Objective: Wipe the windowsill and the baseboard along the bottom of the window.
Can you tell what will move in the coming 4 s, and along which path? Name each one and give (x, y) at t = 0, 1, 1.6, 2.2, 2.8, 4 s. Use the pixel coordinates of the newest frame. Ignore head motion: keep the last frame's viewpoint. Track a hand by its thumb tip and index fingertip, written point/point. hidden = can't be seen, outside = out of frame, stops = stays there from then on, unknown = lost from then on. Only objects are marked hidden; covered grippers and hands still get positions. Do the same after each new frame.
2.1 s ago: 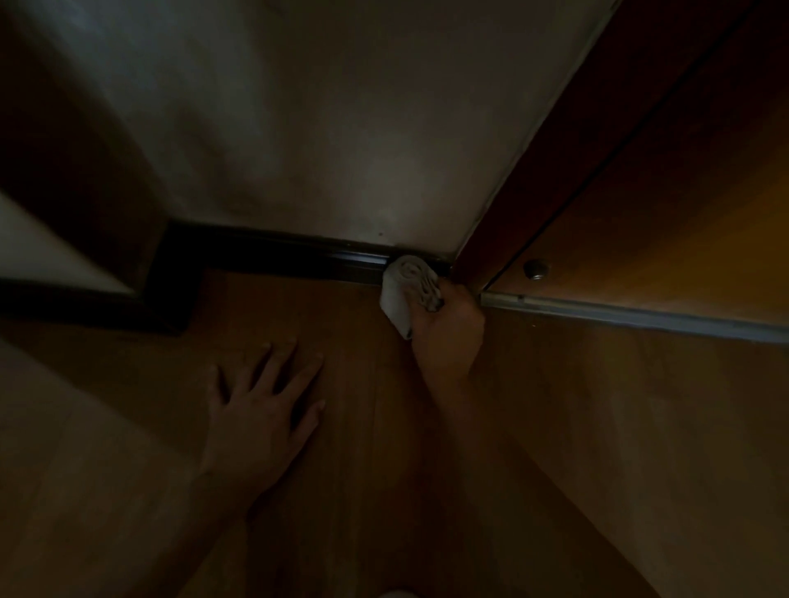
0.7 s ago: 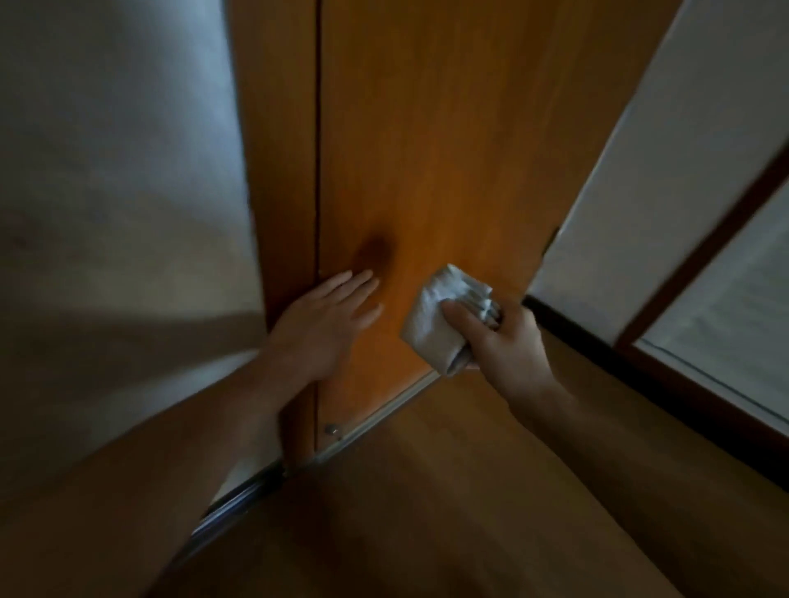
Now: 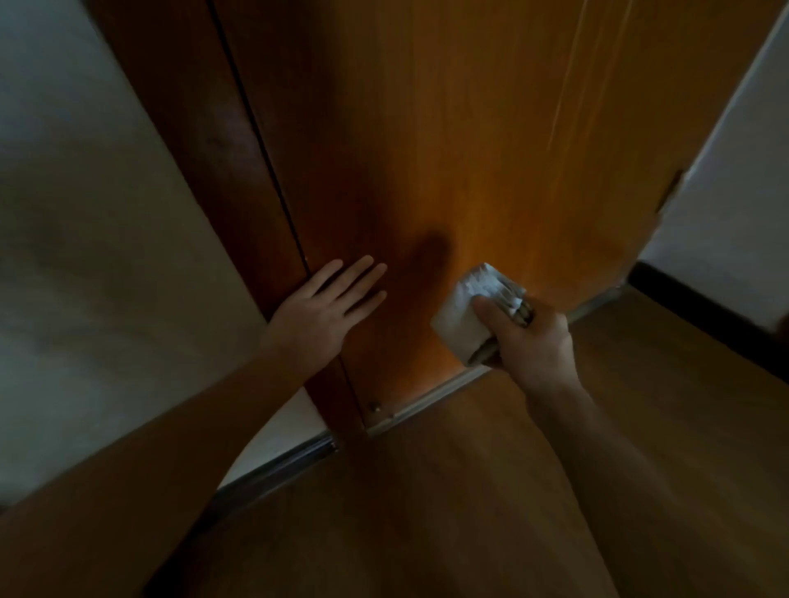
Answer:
folded grey cloth: (478, 312) (661, 290) (745, 270) (673, 309) (638, 280) (687, 311)
left hand: (348, 325)/(381, 278) (552, 268)/(575, 232) (639, 244)/(649, 227) (617, 346)/(625, 333) stops
right hand: (477, 302)/(485, 307) (664, 282)/(657, 288) (743, 265)/(749, 267) (671, 305)/(676, 307) (642, 277)/(645, 286) (694, 312)/(695, 320)

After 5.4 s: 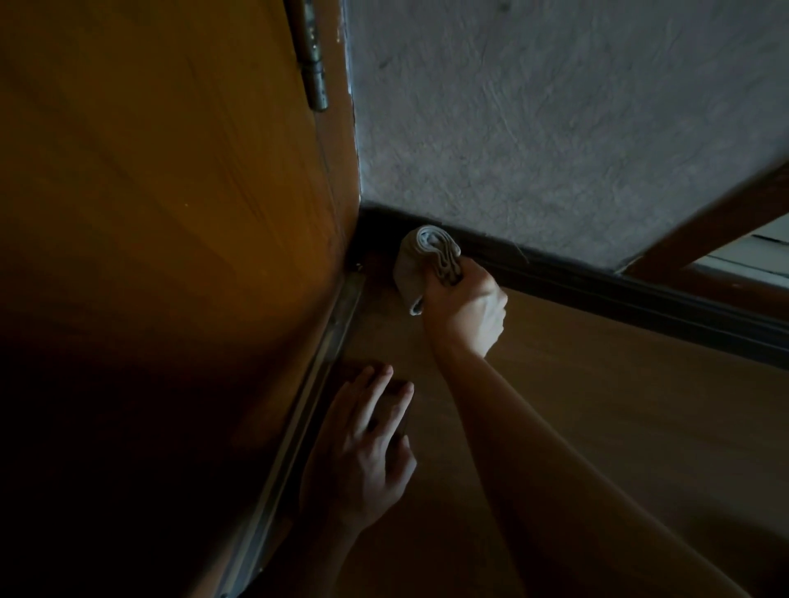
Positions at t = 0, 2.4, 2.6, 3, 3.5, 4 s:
folded grey cloth: (425, 263) (554, 305) (601, 321) (619, 325) (622, 326) (562, 307)
left hand: (402, 441)/(406, 388) (425, 453)/(428, 393) (459, 479)/(469, 410) (518, 474)/(501, 407) (515, 473)/(496, 408) (511, 476)/(502, 405)
right hand: (437, 266)/(444, 272) (565, 307)/(573, 310) (615, 322)/(623, 328) (633, 326)/(637, 327) (635, 331)/(641, 335) (572, 307)/(579, 312)

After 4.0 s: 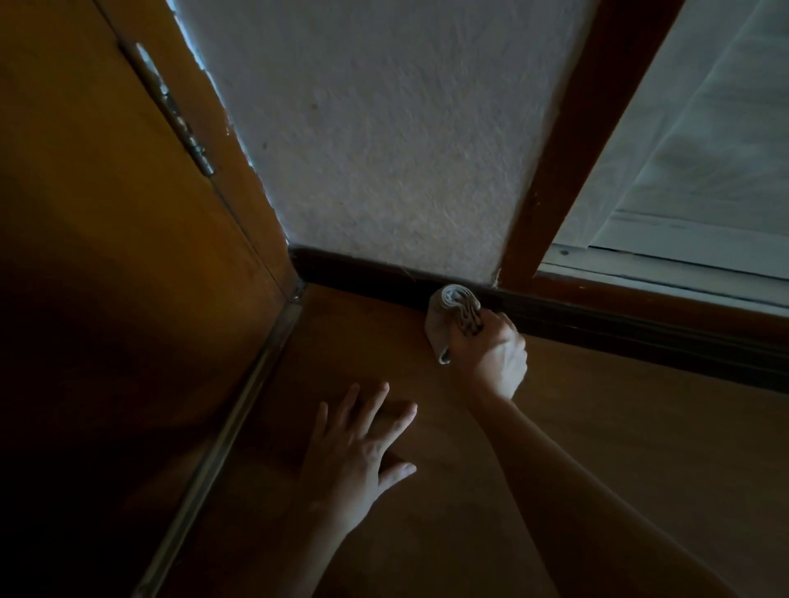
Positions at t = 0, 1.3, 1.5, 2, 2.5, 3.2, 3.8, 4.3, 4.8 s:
folded grey cloth: (451, 318) (580, 349) (552, 341) (482, 324) (596, 353) (629, 359) (577, 347) (576, 338) (716, 377)
left hand: (413, 473)/(411, 411) (481, 457)/(476, 405) (480, 458)/(477, 405) (482, 456)/(476, 406) (483, 456)/(474, 404) (546, 485)/(536, 409) (542, 485)/(537, 410) (546, 482)/(528, 415) (600, 495)/(585, 416)
right hand: (456, 317)/(469, 323) (593, 352)/(601, 357) (561, 345)/(571, 348) (488, 325)/(500, 331) (609, 354)/(621, 360) (642, 364)/(652, 367) (586, 350)/(596, 353) (588, 331)/(594, 348) (725, 375)/(743, 373)

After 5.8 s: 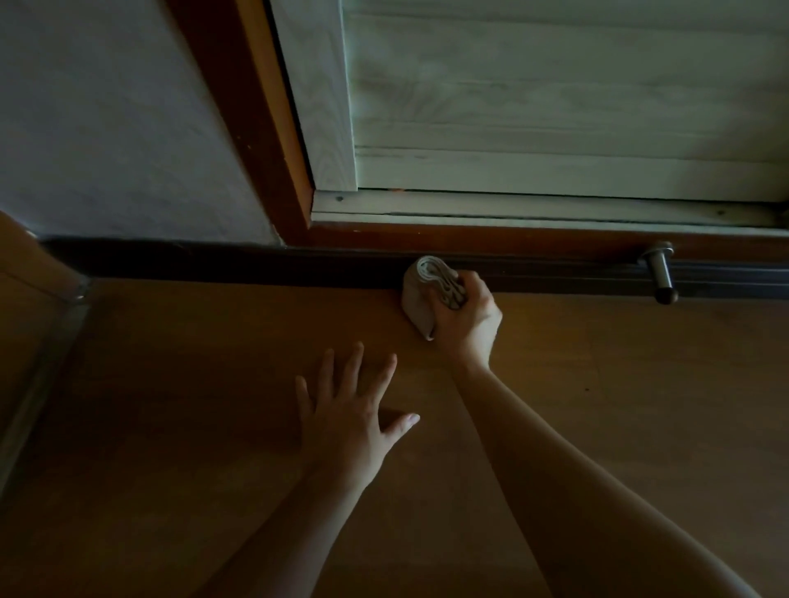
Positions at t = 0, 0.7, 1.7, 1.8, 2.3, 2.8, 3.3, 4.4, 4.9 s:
folded grey cloth: (432, 292) (401, 291) (521, 295) (537, 299) (490, 295) (525, 296) (582, 300) (500, 293) (579, 300)
left hand: (419, 414)/(390, 352) (417, 411)/(392, 351) (447, 403)/(423, 345) (447, 399)/(422, 344) (444, 401)/(419, 349) (448, 396)/(421, 351) (453, 393)/(427, 349) (472, 395)/(449, 357) (491, 389)/(467, 353)
right hand: (433, 289)/(449, 283) (403, 290)/(417, 280) (528, 290)/(540, 285) (547, 291)/(562, 289) (495, 290)/(512, 278) (531, 292)/(546, 278) (589, 294)/(607, 287) (504, 287)/(518, 275) (589, 290)/(605, 288)

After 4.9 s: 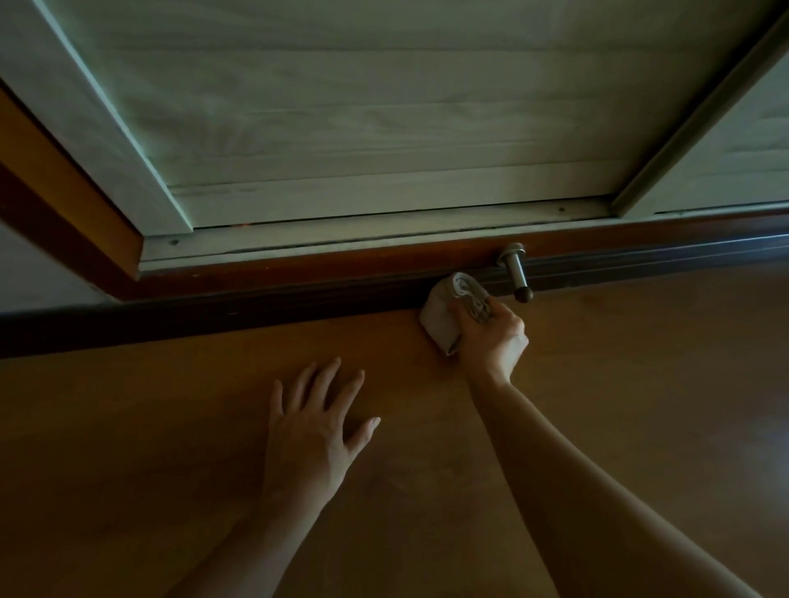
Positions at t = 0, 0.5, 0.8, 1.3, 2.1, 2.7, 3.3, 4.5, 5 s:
folded grey cloth: (452, 309) (500, 307) (483, 306) (447, 311) (501, 307) (574, 295) (533, 297) (602, 288) (617, 287)
left hand: (375, 418)/(354, 381) (375, 417)/(355, 379) (376, 416)/(356, 380) (375, 420)/(359, 378) (379, 418)/(363, 373) (518, 414)/(487, 351) (523, 410)/(487, 345) (536, 408)/(493, 346) (538, 408)/(494, 347)
right hand: (456, 299)/(475, 294) (509, 291)/(521, 294) (495, 292)/(505, 296) (454, 301)/(479, 300) (507, 294)/(522, 293) (576, 287)/(583, 279) (539, 293)/(547, 287) (613, 280)/(621, 278) (628, 279)/(637, 279)

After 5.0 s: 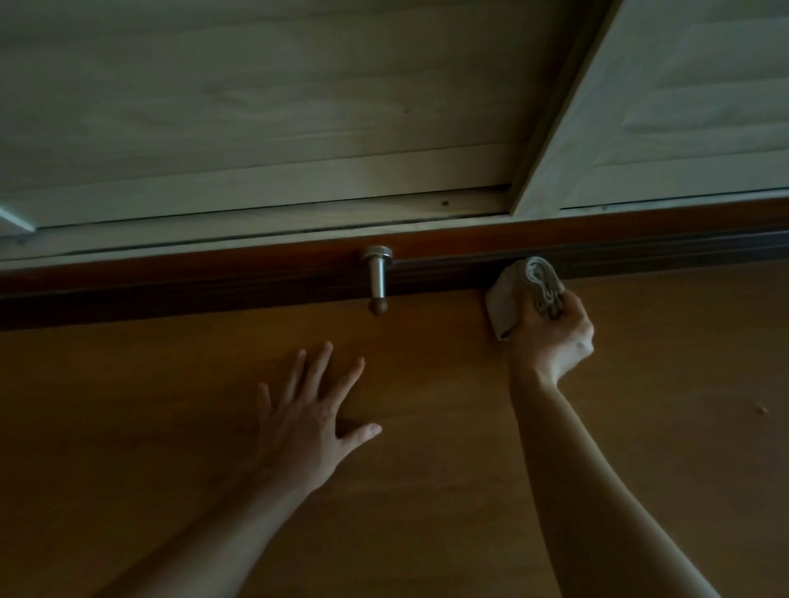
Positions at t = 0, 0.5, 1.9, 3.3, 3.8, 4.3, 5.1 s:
folded grey cloth: (521, 295) (441, 302) (543, 292) (582, 288) (548, 290) (614, 286) (695, 278)
left hand: (381, 430)/(361, 356) (376, 430)/(357, 357) (397, 432)/(379, 358) (479, 435)/(460, 354) (457, 439)/(460, 354) (531, 386)/(529, 344) (520, 377)/(521, 344)
right hand: (530, 287)/(549, 286) (448, 291)/(467, 289) (551, 282)/(570, 282) (592, 280)/(605, 276) (552, 285)/(568, 275) (624, 279)/(641, 272) (710, 269)/(733, 261)

